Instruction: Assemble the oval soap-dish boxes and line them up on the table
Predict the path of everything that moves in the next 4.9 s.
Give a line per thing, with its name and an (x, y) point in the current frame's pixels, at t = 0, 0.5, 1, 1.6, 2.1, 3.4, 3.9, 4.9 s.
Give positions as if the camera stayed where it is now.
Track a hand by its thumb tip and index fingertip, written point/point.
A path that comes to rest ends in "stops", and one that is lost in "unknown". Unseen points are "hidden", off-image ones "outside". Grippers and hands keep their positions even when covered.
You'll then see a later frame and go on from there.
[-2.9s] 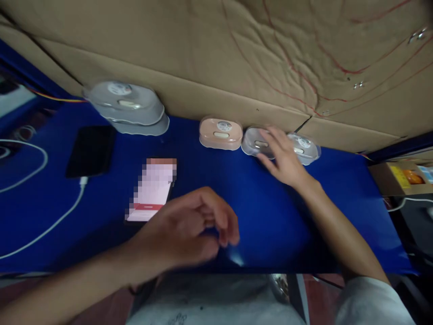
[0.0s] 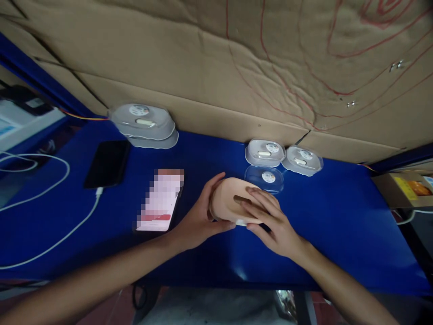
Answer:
peach oval soap-dish shell: (235, 200) (238, 201) (235, 197) (239, 204) (241, 207) (329, 191) (300, 165) (256, 152)
gray oval soap-dish shell: (265, 153) (265, 153) (265, 153) (265, 153) (265, 153) (265, 153) (247, 198) (247, 221)
gray oval soap-dish shell: (302, 162) (302, 162) (302, 162) (302, 162) (302, 162) (302, 162) (269, 155) (217, 145)
clear oval lid with sticker: (265, 179) (265, 179) (270, 178) (242, 203) (242, 208) (330, 189) (301, 162) (258, 148)
clear oval lid with sticker: (266, 150) (266, 150) (266, 150) (266, 150) (266, 150) (266, 150) (249, 196) (269, 182)
clear oval lid with sticker: (304, 158) (304, 158) (304, 158) (304, 158) (304, 158) (304, 158) (270, 151) (217, 141)
cream oval soap-dish base: (236, 208) (240, 200) (235, 196) (240, 203) (241, 204) hidden hidden hidden
left hand: (237, 223)/(225, 173) (233, 213)/(225, 177) (218, 185)/(231, 186) (222, 190)/(237, 187) (225, 193)/(241, 188) (258, 189)/(266, 164) (233, 209)/(244, 198) (240, 245)/(240, 195)
right hand: (250, 225)/(243, 202) (250, 226)/(240, 205) (273, 195)/(271, 170) (245, 227)/(246, 198) (246, 225)/(244, 205) (332, 204)/(337, 185) (300, 176)/(304, 158) (267, 195)/(269, 173)

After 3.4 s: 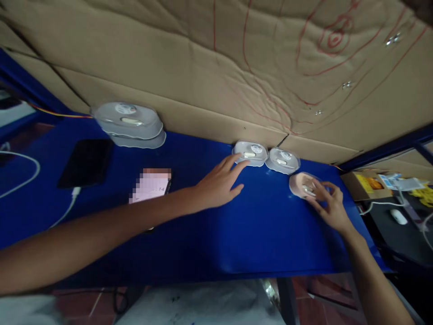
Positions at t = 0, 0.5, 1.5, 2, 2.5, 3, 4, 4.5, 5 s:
peach oval soap-dish shell: (306, 187) (281, 165) (241, 152) stops
gray oval soap-dish shell: (250, 154) (232, 192) (232, 212) (225, 197) (262, 173) (225, 194) (222, 193) (221, 191) (223, 198)
gray oval soap-dish shell: (282, 162) (252, 154) (204, 145) stops
clear oval lid with sticker: (306, 185) (282, 162) (243, 148) stops
clear oval lid with sticker: (251, 151) (234, 190) (253, 179) (253, 179) (253, 179) (253, 179) (253, 179) (251, 178) (227, 198)
clear oval lid with sticker: (283, 158) (253, 151) (204, 141) stops
cream oval soap-dish base: hidden hidden (231, 213) (225, 200) (223, 195) (224, 197) (223, 195) (223, 192) (227, 198)
left hand: (243, 185)/(250, 163) (220, 204)/(230, 194) (225, 235)/(226, 191) (217, 190)/(217, 179) (208, 183)/(217, 180) (211, 184)/(222, 182) (209, 183)/(221, 184) (205, 182)/(217, 178) (212, 188)/(225, 185)
right hand: (308, 198)/(312, 181) (281, 174)/(284, 158) (252, 192)/(254, 171) (233, 219)/(228, 201) (276, 185)/(259, 179) (234, 219)/(228, 199) (231, 223)/(225, 198) (256, 196)/(255, 172) (233, 225)/(231, 201)

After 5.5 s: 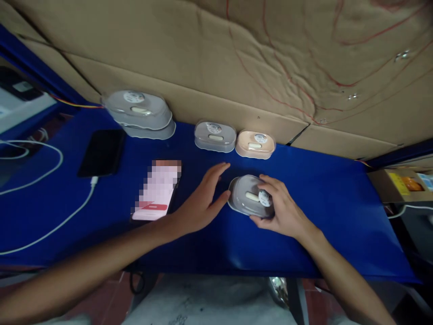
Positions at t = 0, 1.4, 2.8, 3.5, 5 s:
gray oval soap-dish shell: (251, 197) (259, 149) stops
gray oval soap-dish shell: (215, 137) (241, 200) (254, 180) (239, 190) (237, 197)
clear oval lid with sticker: (253, 195) (260, 145) stops
clear oval lid with sticker: (215, 133) (254, 189) (270, 176) (270, 176) (249, 185)
cream oval soap-dish base: hidden (243, 201) (235, 193) (227, 195) (241, 197)
left hand: (231, 188)/(235, 169) (240, 220)/(233, 172) (231, 201)/(230, 169) (233, 213)/(231, 170) (238, 212)/(230, 169)
right hand: (251, 217)/(255, 188) (256, 213)/(256, 175) (270, 194)/(255, 190) (248, 224)/(243, 199) (251, 213)/(253, 181)

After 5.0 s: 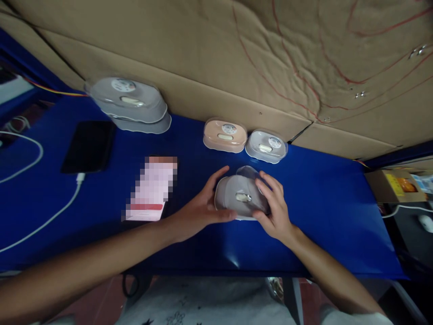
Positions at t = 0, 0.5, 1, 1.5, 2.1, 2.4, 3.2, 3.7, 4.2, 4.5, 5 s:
peach oval soap-dish shell: (225, 136) (225, 136) (225, 136) (225, 136) (225, 136) (225, 136) (232, 185) (240, 197) (236, 199) (235, 195) (242, 187)
gray oval soap-dish shell: (238, 198) (240, 196) (242, 202) (240, 205) (242, 203) (253, 192) (285, 154) (269, 147) stops
clear oval lid with sticker: (225, 132) (225, 132) (225, 132) (225, 132) (225, 132) (225, 132) (234, 183) (244, 193) (254, 170) (261, 171) (261, 171)
clear oval lid with sticker: (251, 186) (242, 194) (246, 202) (245, 203) (245, 200) (256, 189) (286, 150) (270, 143) stops
cream oval soap-dish base: hidden hidden hidden hidden hidden hidden hidden (241, 197) (238, 199) (235, 195) (229, 204)
cream oval soap-dish base: (242, 198) (244, 196) (246, 201) (244, 207) (245, 202) (255, 193) hidden hidden hidden hidden hidden
left hand: (239, 214)/(229, 167) (232, 196)/(230, 165) (233, 212)/(236, 168) (236, 212)/(239, 175) (233, 200)/(238, 174) (232, 190)/(235, 162) (223, 205)/(234, 175) (234, 217)/(227, 171) (230, 223)/(229, 171) (231, 215)/(229, 173) (232, 213)/(230, 174)
right hand: (251, 214)/(255, 181) (247, 226)/(251, 191) (243, 231)/(248, 213) (248, 230)/(252, 199) (244, 231)/(249, 198) (250, 215)/(255, 183) (285, 166)/(292, 147) (245, 218)/(241, 186) (253, 201)/(247, 180) (240, 220)/(235, 194) (253, 207)/(245, 190)

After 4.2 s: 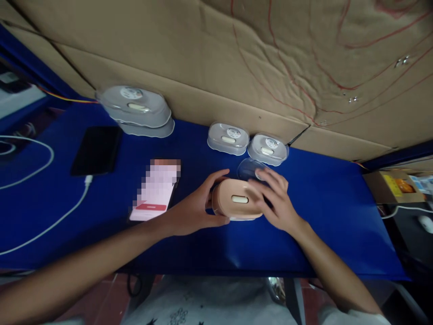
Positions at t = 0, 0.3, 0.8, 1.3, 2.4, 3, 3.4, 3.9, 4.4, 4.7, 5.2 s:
peach oval soap-dish shell: (237, 200) (236, 195) (244, 187) (240, 186) (230, 192) (232, 196) (230, 195) (260, 194) (304, 163) (276, 151) (269, 149)
gray oval soap-dish shell: (228, 139) (228, 139) (228, 139) (228, 139) (228, 139) (228, 139) (228, 139) (231, 140) (236, 184) (243, 201) (241, 202)
gray oval soap-dish shell: (268, 151) (268, 151) (268, 151) (268, 151) (268, 151) (268, 151) (268, 151) (268, 151) (268, 151) (237, 141) (228, 139)
clear oval lid with sticker: (254, 171) (261, 172) (261, 172) (261, 172) (250, 179) (235, 194) (233, 193) (261, 192) (306, 160) (277, 147) (270, 145)
clear oval lid with sticker: (229, 135) (229, 135) (229, 135) (229, 135) (229, 135) (229, 135) (229, 135) (232, 136) (237, 182) (245, 200) (244, 199)
clear oval lid with sticker: (269, 146) (269, 146) (269, 146) (269, 146) (269, 146) (269, 146) (269, 146) (269, 146) (269, 146) (237, 137) (228, 135)
cream oval soap-dish base: (239, 200) (236, 195) (230, 204) (228, 199) (231, 192) (232, 195) (233, 194) hidden hidden hidden hidden
left hand: (232, 222)/(230, 172) (233, 215)/(230, 175) (234, 213)/(231, 176) (220, 178)/(226, 172) (216, 173)/(230, 177) (219, 174)/(228, 175) (218, 174)/(231, 176) (224, 163)/(227, 138) (223, 195)/(232, 183) (223, 215)/(239, 195) (227, 221)/(229, 177)
right hand: (254, 202)/(247, 181) (241, 220)/(236, 194) (253, 207)/(246, 191) (252, 213)/(248, 190) (265, 200)/(261, 171) (242, 220)/(242, 193) (241, 218)/(241, 190) (265, 213)/(266, 183) (308, 175)/(314, 157) (276, 169)/(284, 147) (249, 222)/(246, 189)

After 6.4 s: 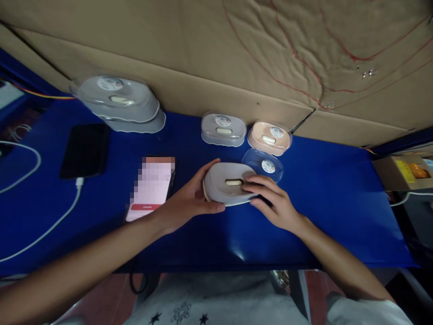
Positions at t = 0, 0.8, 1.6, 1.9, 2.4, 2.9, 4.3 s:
gray oval soap-dish shell: (230, 183) (233, 184) (228, 184) (231, 190) (231, 194) (231, 195) (252, 193)
clear oval lid with sticker: (264, 166) (264, 166) (261, 166) (254, 172) (234, 192) (233, 193) (254, 191)
cream oval soap-dish base: (232, 183) (218, 193) (230, 183) (233, 190) (233, 194) (234, 194) (252, 193)
left hand: (227, 209)/(220, 161) (228, 213)/(222, 159) (221, 208)/(219, 166) (222, 213)/(224, 170) (222, 216)/(228, 174) (216, 218)/(228, 174) (218, 189)/(229, 155)
right hand: (250, 203)/(240, 188) (251, 205)/(244, 188) (262, 186)/(263, 157) (265, 196)/(261, 164) (244, 219)/(237, 189) (244, 220)/(237, 190) (258, 214)/(256, 186)

